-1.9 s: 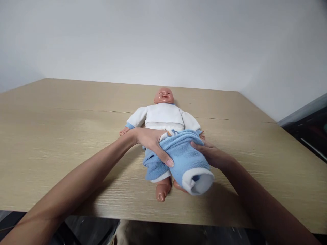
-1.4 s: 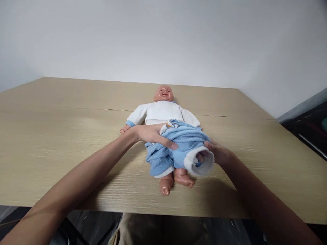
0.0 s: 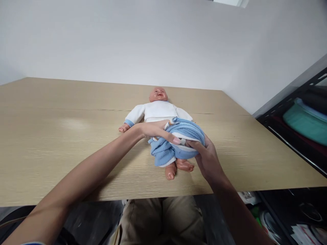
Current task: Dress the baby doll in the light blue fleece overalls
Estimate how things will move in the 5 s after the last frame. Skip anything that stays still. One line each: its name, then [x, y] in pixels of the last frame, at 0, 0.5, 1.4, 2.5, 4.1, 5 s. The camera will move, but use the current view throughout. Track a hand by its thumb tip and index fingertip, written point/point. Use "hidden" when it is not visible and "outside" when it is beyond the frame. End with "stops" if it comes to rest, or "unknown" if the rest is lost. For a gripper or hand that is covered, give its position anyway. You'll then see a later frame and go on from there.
light blue fleece overalls: [176, 141] [177, 161] [174, 154] [165, 142] [158, 132] [159, 133]
left hand: [180, 146]/[189, 138] [178, 156]/[183, 144] [174, 153]/[176, 138] [148, 130]/[153, 130] [141, 118]/[143, 122] [141, 110]/[143, 115]
right hand: [187, 138]/[186, 131] [179, 168]/[181, 161] [178, 160]/[180, 153] [176, 124]/[175, 129] unknown

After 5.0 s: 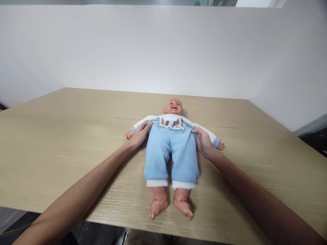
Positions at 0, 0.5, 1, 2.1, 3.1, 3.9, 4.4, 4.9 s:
right hand: [191, 129]/[187, 130] [193, 129]/[186, 127] [191, 136]/[192, 140] unknown

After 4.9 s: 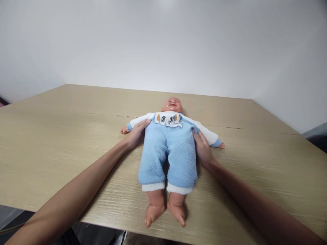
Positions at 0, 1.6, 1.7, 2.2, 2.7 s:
left hand: [151, 120]/[156, 121] [148, 119]/[150, 119] [148, 120]/[151, 120] [141, 125]/[142, 122] unknown

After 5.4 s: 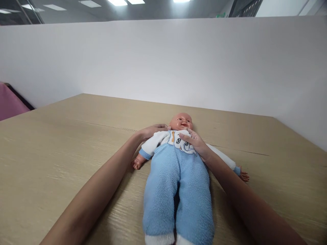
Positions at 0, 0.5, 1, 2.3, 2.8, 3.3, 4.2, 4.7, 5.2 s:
baby doll in white top: [180, 141] [181, 143] [181, 150] [180, 147] [179, 145] [179, 145] [182, 147] [180, 145] [180, 145]
light blue fleece overalls: [179, 177] [180, 176] [180, 182] [177, 181] [175, 179] [176, 179] [181, 184] [176, 178] [177, 179]
left hand: [171, 130]/[170, 132] [167, 136]/[168, 133] [201, 136]/[196, 132] [201, 139]/[194, 142] [196, 131]/[194, 132] [190, 134]/[192, 131] [188, 131]/[189, 129] [154, 149]/[157, 150] [157, 145]/[154, 150]
right hand: [178, 134]/[177, 131] [186, 137]/[193, 139] [230, 178]/[230, 163] [213, 145]/[208, 147] unknown

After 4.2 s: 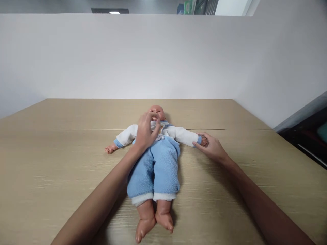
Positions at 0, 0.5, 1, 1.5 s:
left hand: [159, 121]/[159, 119] [134, 142]/[137, 142] [136, 138]/[135, 142] [140, 134]/[141, 131]
right hand: [194, 143]/[195, 135] [177, 146]/[175, 143] [175, 135]/[177, 140] [186, 145]/[187, 137]

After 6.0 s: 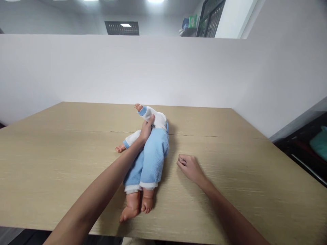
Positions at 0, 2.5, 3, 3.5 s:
baby doll in white top: [156, 129] hidden hidden outside
light blue fleece overalls: [151, 155] hidden hidden outside
left hand: [154, 115]/[157, 115] outside unknown

